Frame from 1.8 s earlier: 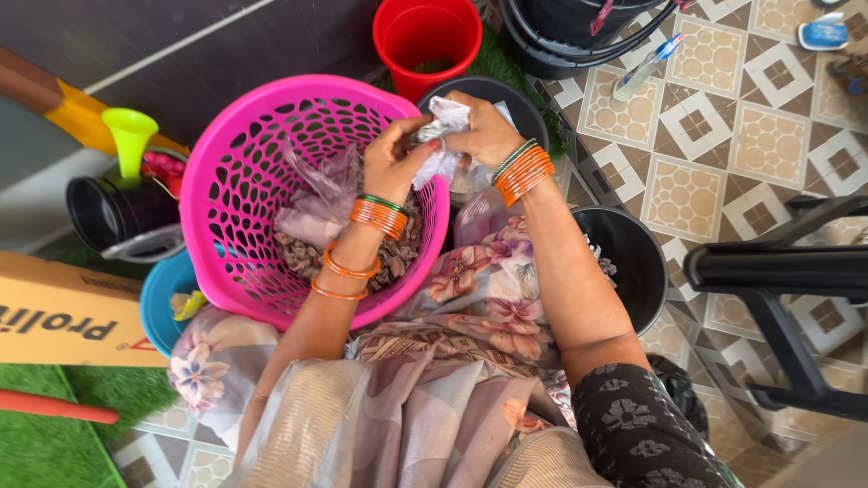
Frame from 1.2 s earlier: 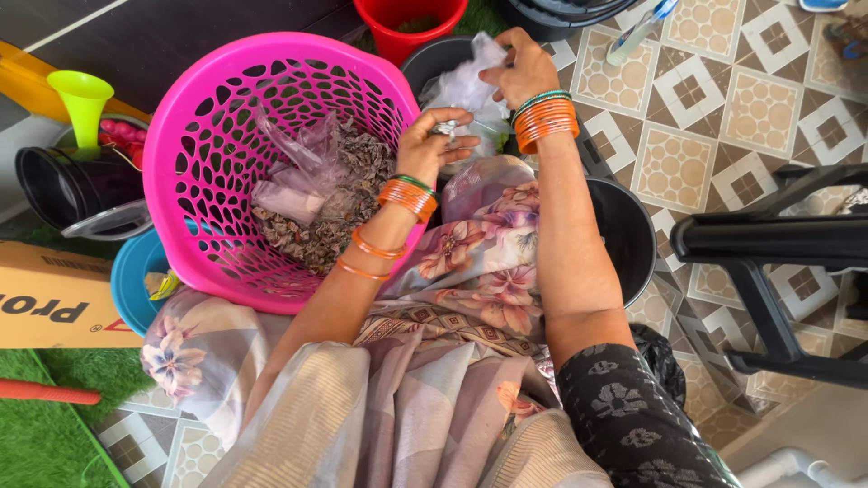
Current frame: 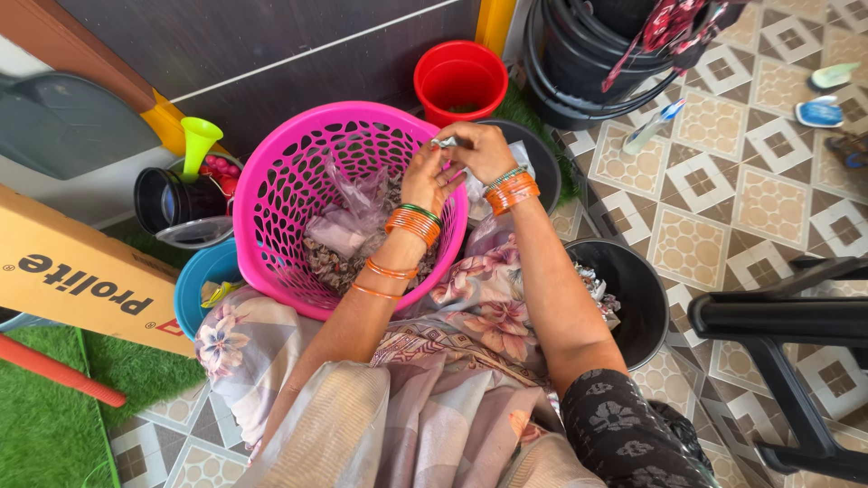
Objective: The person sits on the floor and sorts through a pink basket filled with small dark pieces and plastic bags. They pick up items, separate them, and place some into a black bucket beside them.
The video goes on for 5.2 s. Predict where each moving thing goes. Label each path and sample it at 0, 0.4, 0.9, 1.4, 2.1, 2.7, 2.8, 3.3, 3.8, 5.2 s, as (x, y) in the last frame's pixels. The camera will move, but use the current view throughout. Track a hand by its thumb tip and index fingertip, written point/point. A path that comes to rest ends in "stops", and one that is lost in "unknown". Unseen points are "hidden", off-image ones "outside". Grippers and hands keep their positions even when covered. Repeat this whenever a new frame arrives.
small crumpled silvery scrap: (445, 142) (570, 210) hidden hidden hidden hidden hidden hidden hidden hidden
clear plastic bag with white label: (358, 194) (358, 194) (358, 194) (358, 194) (361, 210) (369, 172) (366, 174) (359, 194) (361, 175) (501, 191)
left hand: (434, 148)/(440, 139) (550, 214)/(548, 199) (537, 252)/(549, 241) (323, 179)/(337, 171) (321, 179)/(324, 172) (352, 182)/(345, 200) (352, 185)/(351, 196) (350, 188)/(351, 181) (343, 186)/(342, 180) (488, 215)/(496, 199)
right hand: (445, 152)/(437, 139) (574, 218)/(567, 207) (588, 255)/(589, 239) (392, 204)/(385, 190) (351, 232)/(348, 210) (388, 183)/(378, 170) (384, 185)/(382, 160) (366, 202)/(359, 153) (378, 178)/(377, 148) (518, 154)/(532, 143)

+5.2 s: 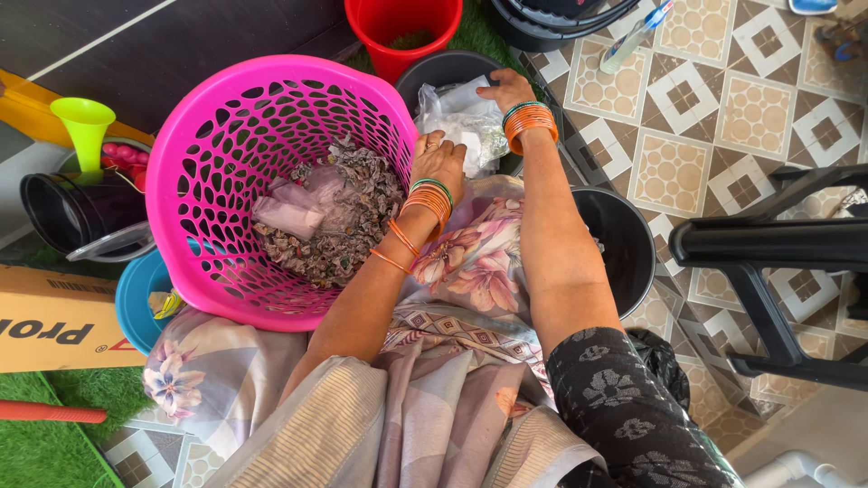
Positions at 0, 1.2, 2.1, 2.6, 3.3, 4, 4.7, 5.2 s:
clear plastic bag with white label: (464, 138) (447, 145) stops
pale lilac-white plastic pouch: (292, 213) hidden hidden (329, 141) (319, 157) (320, 167) (434, 72) (426, 89)
left hand: (453, 173)/(460, 153) (262, 199)/(243, 188) (257, 189)/(224, 169) (297, 170)/(273, 137) (293, 181)/(286, 156) (303, 190)/(304, 170) (370, 123)/(353, 100) (373, 134)/(370, 114)
right hand: (479, 92)/(494, 75) (312, 232)/(319, 215) (307, 210)/(311, 203) (309, 144)/(306, 161) (310, 138)/(312, 99) (312, 140)/(286, 110) (453, 55)/(464, 34) (442, 64)/(465, 19)

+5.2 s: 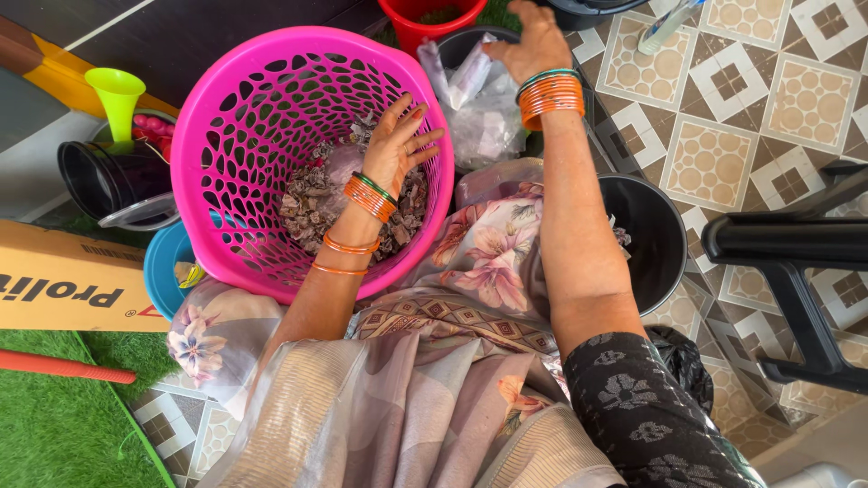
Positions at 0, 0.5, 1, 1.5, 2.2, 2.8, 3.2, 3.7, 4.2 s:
pale lilac-white plastic pouch: (468, 75) (478, 73) (488, 71) stops
crinkled clear plastic bag: (343, 165) (343, 165) (343, 165) (343, 165) (343, 165) (343, 165) (361, 137) (391, 90) (350, 115)
left hand: (414, 117)/(409, 97) (324, 154)/(331, 134) (273, 137)/(280, 119) (285, 123)/(295, 110) (293, 122)/(304, 109) (275, 121)/(292, 110) (293, 118)/(297, 107) (322, 169)/(308, 138) (313, 135)/(337, 154)
right hand: (488, 48)/(515, 3) (408, 74)/(417, 39) (335, 178)/(327, 153) (329, 194)/(332, 179) (362, 197)/(366, 183) (348, 209)/(352, 194) (341, 162)/(344, 143) (377, 93)/(375, 63) (332, 186)/(315, 163)

